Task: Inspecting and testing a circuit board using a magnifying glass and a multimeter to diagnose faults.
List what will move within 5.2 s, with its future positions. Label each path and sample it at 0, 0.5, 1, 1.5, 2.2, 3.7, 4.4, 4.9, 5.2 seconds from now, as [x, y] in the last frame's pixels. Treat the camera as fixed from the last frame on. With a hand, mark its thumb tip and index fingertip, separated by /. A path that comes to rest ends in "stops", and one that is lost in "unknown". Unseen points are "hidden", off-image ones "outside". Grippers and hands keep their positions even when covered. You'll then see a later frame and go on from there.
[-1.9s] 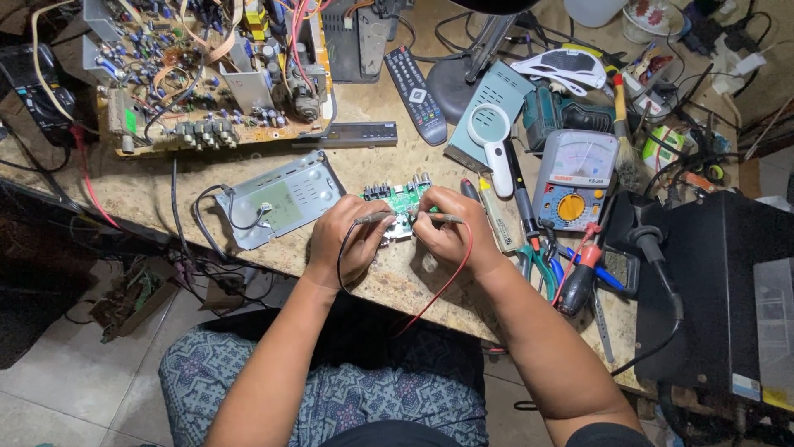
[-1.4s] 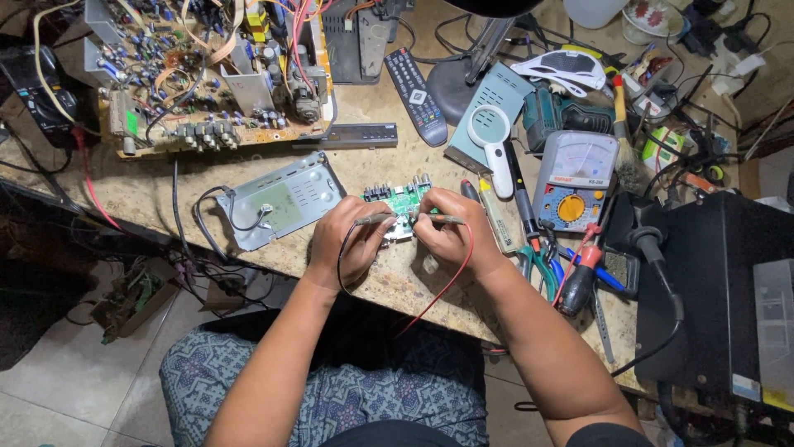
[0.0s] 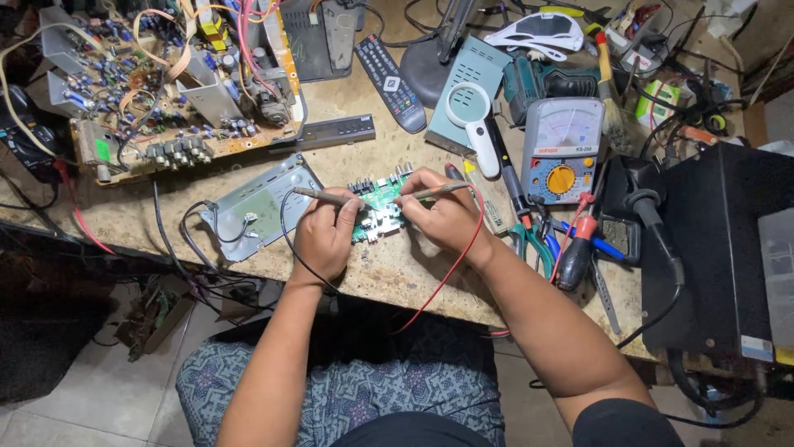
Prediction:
multimeter probe with red lead: [434, 191] [424, 198] [425, 200] [458, 163] [437, 184] [427, 191] stops
right hand: [401, 199]/[399, 192] [398, 211]/[397, 208] [395, 211]/[396, 204] [430, 156]/[431, 141] [404, 191]/[403, 183] [399, 198]/[395, 191] stops

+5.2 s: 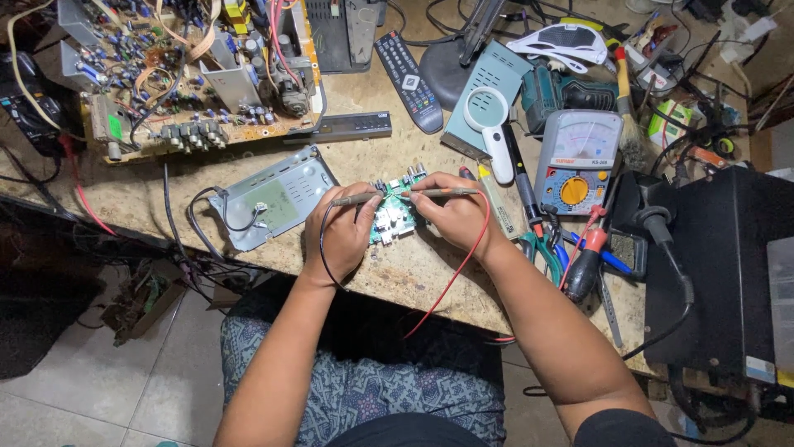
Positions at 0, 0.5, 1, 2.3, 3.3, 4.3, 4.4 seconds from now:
multimeter probe with black lead: [356, 199] [357, 200] [356, 200] [359, 201] [370, 197] stops
left hand: [378, 197]/[373, 192] [378, 198]/[374, 193] [378, 197]/[374, 192] [382, 200]/[378, 199] [396, 195]/[390, 192] stops
right hand: [416, 198]/[411, 190] [416, 196]/[411, 189] [414, 197]/[410, 188] [418, 201]/[415, 193] [426, 193]/[428, 188] stops

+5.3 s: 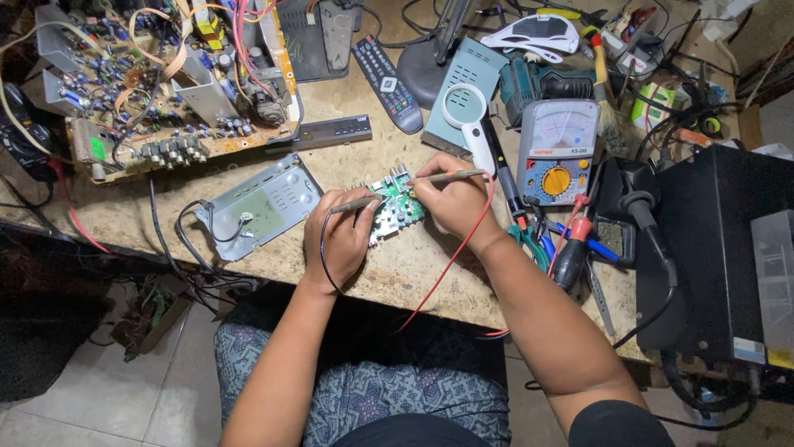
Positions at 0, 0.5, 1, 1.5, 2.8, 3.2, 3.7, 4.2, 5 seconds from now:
small green circuit board: [393, 205] [407, 202] [407, 200] [405, 199] [371, 211] stops
multimeter probe with black lead: [356, 204] [371, 197] [380, 199] [380, 200] [282, 222] [281, 222] [309, 218] [314, 215] [315, 214]
multimeter probe with red lead: [449, 176] [466, 166] [458, 169] [457, 170] [439, 167] [436, 172] [427, 183] [414, 191] [409, 195]
left hand: [375, 201]/[370, 198] [396, 191]/[393, 192] [399, 198]/[394, 196] [400, 199]/[395, 195] [300, 218]/[312, 228] [302, 223]/[309, 232] [330, 206]/[327, 205] [338, 206]/[335, 207] [339, 205]/[335, 204]
right hand: [415, 181]/[414, 177] [433, 177]/[433, 176] [428, 184]/[433, 188] [427, 185]/[431, 187] [400, 180]/[397, 184] [402, 188]/[399, 195] [393, 190]/[388, 184] [386, 198]/[381, 186] [383, 199]/[378, 189]

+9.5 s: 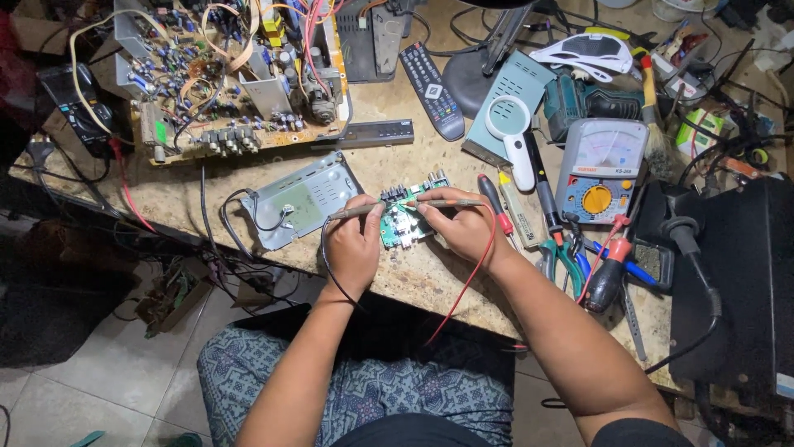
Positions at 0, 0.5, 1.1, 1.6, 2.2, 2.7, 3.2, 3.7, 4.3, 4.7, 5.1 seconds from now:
multimeter probe with black lead: [355, 211] [355, 211] [360, 216] [357, 217] [359, 214] [359, 217] [361, 219] [367, 214] [369, 220] [375, 222] [365, 220]
multimeter probe with red lead: [449, 204] [451, 201] [464, 199] [478, 187] [469, 188] [470, 188] [473, 193] [485, 189] stops
left hand: [380, 204]/[376, 203] [380, 204]/[376, 203] [387, 208]/[382, 206] [380, 208]/[376, 202] [381, 207]/[379, 200] [382, 208]/[379, 200] [380, 210]/[381, 203] [381, 212]/[385, 201] [384, 212]/[390, 208] [389, 213]/[392, 211] [384, 212]/[387, 206]
right hand: [423, 206]/[417, 197] [424, 203]/[419, 194] [434, 198]/[429, 189] [454, 177]/[454, 164] [444, 179]/[445, 164] [443, 180]/[442, 164] [445, 184]/[441, 171] [454, 177]/[452, 181] [460, 171]/[456, 168] [455, 178]/[452, 178] [458, 179]/[453, 177]

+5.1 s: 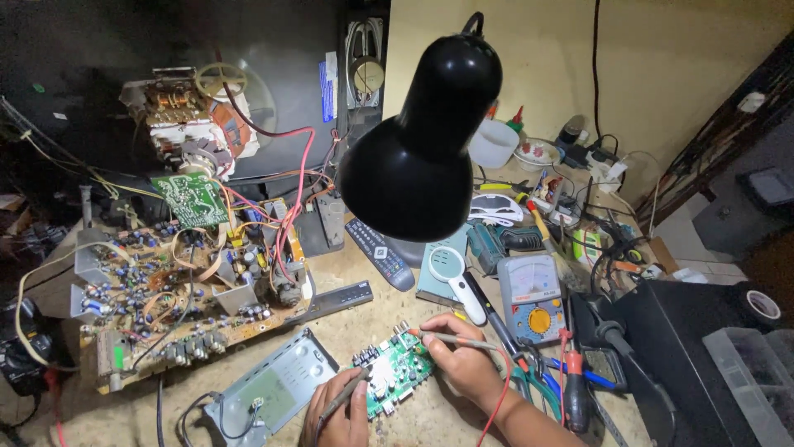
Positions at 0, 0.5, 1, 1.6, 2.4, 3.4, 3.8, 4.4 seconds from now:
small green circuit board: [395, 369] [395, 377] [403, 370] [413, 369] [411, 371] [403, 373] [413, 368] [418, 361]
multimeter probe with black lead: [344, 395] [329, 394] [343, 393] [359, 393] [367, 382] [363, 383] [385, 391] [398, 391]
multimeter probe with red lead: [457, 340] [447, 337] [461, 323] [458, 322] [453, 327] [440, 342] [457, 326] [461, 323]
left hand: [363, 382]/[362, 373] [350, 386]/[355, 379] [360, 385]/[361, 374] [381, 378]/[377, 373] [385, 370]/[381, 361] [380, 371]/[377, 365] [403, 377]/[399, 362] [411, 378]/[410, 362]
right hand: [427, 336]/[421, 334] [420, 336]/[413, 328] [435, 325]/[429, 328] [429, 328]/[423, 322] [427, 331]/[421, 328] [413, 348]/[409, 340] [434, 328]/[430, 326] [439, 332]/[434, 336]

